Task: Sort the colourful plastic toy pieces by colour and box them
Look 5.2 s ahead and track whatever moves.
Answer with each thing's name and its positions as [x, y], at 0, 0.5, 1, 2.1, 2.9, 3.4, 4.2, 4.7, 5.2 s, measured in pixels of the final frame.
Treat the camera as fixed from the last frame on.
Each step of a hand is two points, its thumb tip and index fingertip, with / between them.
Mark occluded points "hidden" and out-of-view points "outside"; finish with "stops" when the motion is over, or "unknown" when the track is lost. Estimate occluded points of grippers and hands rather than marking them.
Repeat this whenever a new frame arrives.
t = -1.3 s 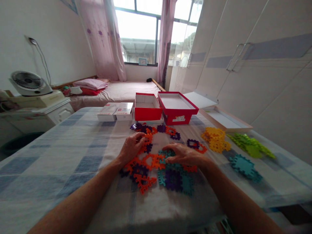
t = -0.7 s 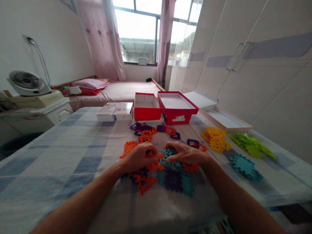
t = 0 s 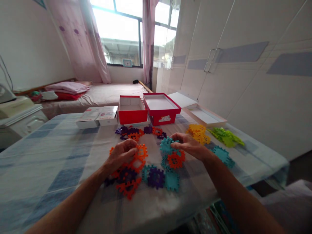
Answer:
teal gear piece: [167, 146] [233, 150] [234, 156] stops
orange square piece with cross: [176, 159] [176, 159] [176, 159] [159, 153] [156, 155] stops
orange square piece with hole: hidden hidden hidden [176, 155] [177, 154] [177, 154] [177, 154] [172, 145] [154, 141]
small purple frame piece: [178, 141] [178, 141] [178, 141] hidden hidden [173, 135] stops
left hand: [139, 149]/[138, 148] [139, 150]/[139, 146] [138, 148]/[138, 144] [128, 138]/[128, 135] [134, 143]/[135, 133] [128, 139]/[129, 135] [129, 140]/[131, 137] stops
right hand: [172, 145]/[170, 142] [236, 148]/[235, 149] [237, 150]/[234, 153] [170, 149]/[167, 140] [166, 138]/[164, 137] [175, 132]/[174, 128] [181, 158]/[178, 143] [177, 148]/[170, 145] [163, 147]/[156, 142]

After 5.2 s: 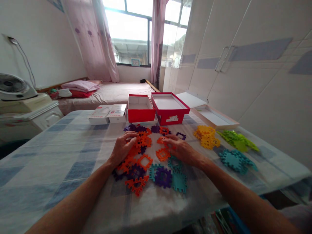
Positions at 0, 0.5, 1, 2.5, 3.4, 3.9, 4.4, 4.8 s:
solid teal square piece: [179, 182] [179, 182] [180, 166] [215, 163] hidden hidden hidden hidden
teal openwork piece: [175, 164] [175, 164] [176, 159] [211, 159] hidden hidden hidden hidden
purple square piece: [163, 177] [163, 177] [163, 177] [162, 143] [163, 140] stops
teal square piece with cross: [154, 172] [154, 172] [154, 172] [154, 172] [210, 162] [213, 162] stops
left hand: [138, 138]/[140, 136] [138, 138]/[140, 137] [139, 138]/[140, 137] [138, 138]/[140, 137] [139, 139]/[140, 138] [140, 139]/[140, 138] [130, 133]/[133, 132] [141, 144]/[144, 140]
right hand: [171, 147]/[164, 142] [168, 150]/[163, 141] [180, 172]/[170, 155] [161, 154]/[163, 141] [207, 166]/[204, 155] unknown

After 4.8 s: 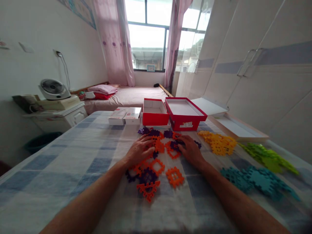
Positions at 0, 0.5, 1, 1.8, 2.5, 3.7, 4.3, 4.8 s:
purple square piece: [175, 146] [175, 146] [180, 148] [190, 146] [162, 140] hidden hidden hidden
bunch of purple pieces: [145, 131] [145, 131] [147, 131] [147, 132] [156, 140] [136, 136] stops
left hand: [154, 148]/[156, 144] [156, 150]/[159, 147] [150, 137]/[153, 137] [149, 135]/[149, 128] [150, 135]/[157, 138] [139, 136]/[133, 129] [141, 136]/[137, 131] [142, 136]/[138, 131]
right hand: [179, 145]/[176, 139] [175, 148]/[174, 141] [181, 145]/[178, 141] [190, 143]/[191, 141] [163, 135]/[162, 130] [185, 141]/[182, 138] [180, 139]/[184, 133] [185, 136]/[182, 129]

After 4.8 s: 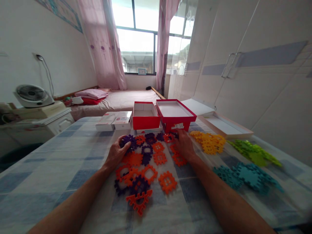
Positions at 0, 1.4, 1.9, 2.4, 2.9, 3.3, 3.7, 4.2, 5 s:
orange triangle piece: [139, 201] [139, 201] [136, 195] [159, 172] [176, 156] [178, 158] [179, 161] stops
purple square piece with cross: [139, 186] [139, 186] [135, 187] [167, 162] [168, 162] [166, 159] [136, 142] hidden hidden
bunch of purple pieces: [128, 143] [121, 143] [121, 144] [123, 143] [122, 144] [123, 144] [124, 144] [119, 142] [117, 142]
solid orange square piece: [134, 159] [134, 159] [134, 159] [134, 159] [134, 159] [134, 159] [134, 159] [128, 158] [123, 164]
left hand: [132, 142]/[128, 136] [122, 137]/[122, 136] [123, 137]/[123, 137] [124, 137]/[124, 136] [124, 137]/[124, 136] [126, 138]/[125, 137] [125, 137]/[126, 136] [118, 135]/[118, 135] [116, 135]/[116, 136]
right hand: [177, 138]/[174, 131] [171, 167]/[167, 165] [138, 207]/[129, 184] [173, 166]/[163, 157] [179, 152]/[173, 145] [167, 165]/[165, 153] [133, 148]/[136, 137] [127, 161]/[131, 149] [132, 163]/[130, 159]

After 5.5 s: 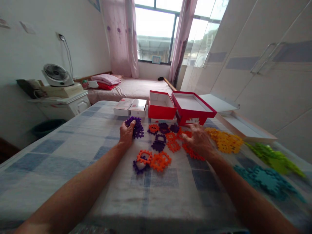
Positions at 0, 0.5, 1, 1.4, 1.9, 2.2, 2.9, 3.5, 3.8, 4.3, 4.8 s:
orange square frame piece: [163, 160] [161, 159] [164, 162] [169, 166] [169, 164] [187, 145] hidden hidden hidden hidden hidden
orange openwork square piece: [144, 157] [144, 157] [144, 157] [144, 157] [144, 157] [144, 157] [144, 157] [140, 156] [154, 149] hidden hidden
right hand: [182, 136]/[183, 130] [159, 167]/[160, 157] [163, 169]/[160, 156] [175, 156]/[169, 140] [170, 166]/[169, 156] [180, 150]/[181, 140] [176, 142]/[174, 142] [145, 159]/[140, 151] [163, 149]/[154, 146] [198, 129]/[194, 129] [177, 130]/[182, 125]

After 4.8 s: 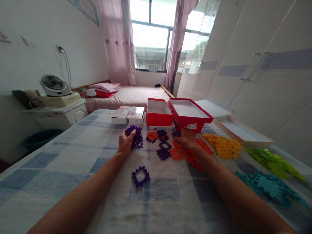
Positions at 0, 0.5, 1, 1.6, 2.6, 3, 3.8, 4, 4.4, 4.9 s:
bunch of purple pieces: [135, 137] [135, 137] [135, 137] [135, 137] [134, 137] [135, 137] [135, 137] [135, 137] [135, 137] [146, 139]
small orange gear piece: [152, 136] [152, 136] [152, 136] [152, 136] [152, 136] [152, 136] [152, 136] [152, 136] [150, 136] [198, 139]
small purple gear piece: [176, 135] [164, 138] [166, 152] stops
small orange toothed piece: hidden hidden [161, 135] [157, 147] [167, 138] [181, 139] hidden hidden hidden hidden
right hand: [176, 137]/[180, 132] [166, 135]/[167, 138] [161, 137]/[163, 135] [158, 148]/[156, 146] [172, 136]/[171, 139] [178, 146]/[176, 139] [177, 145]/[176, 138] [159, 141]/[158, 134] [151, 138]/[152, 131] [194, 139]/[196, 135]

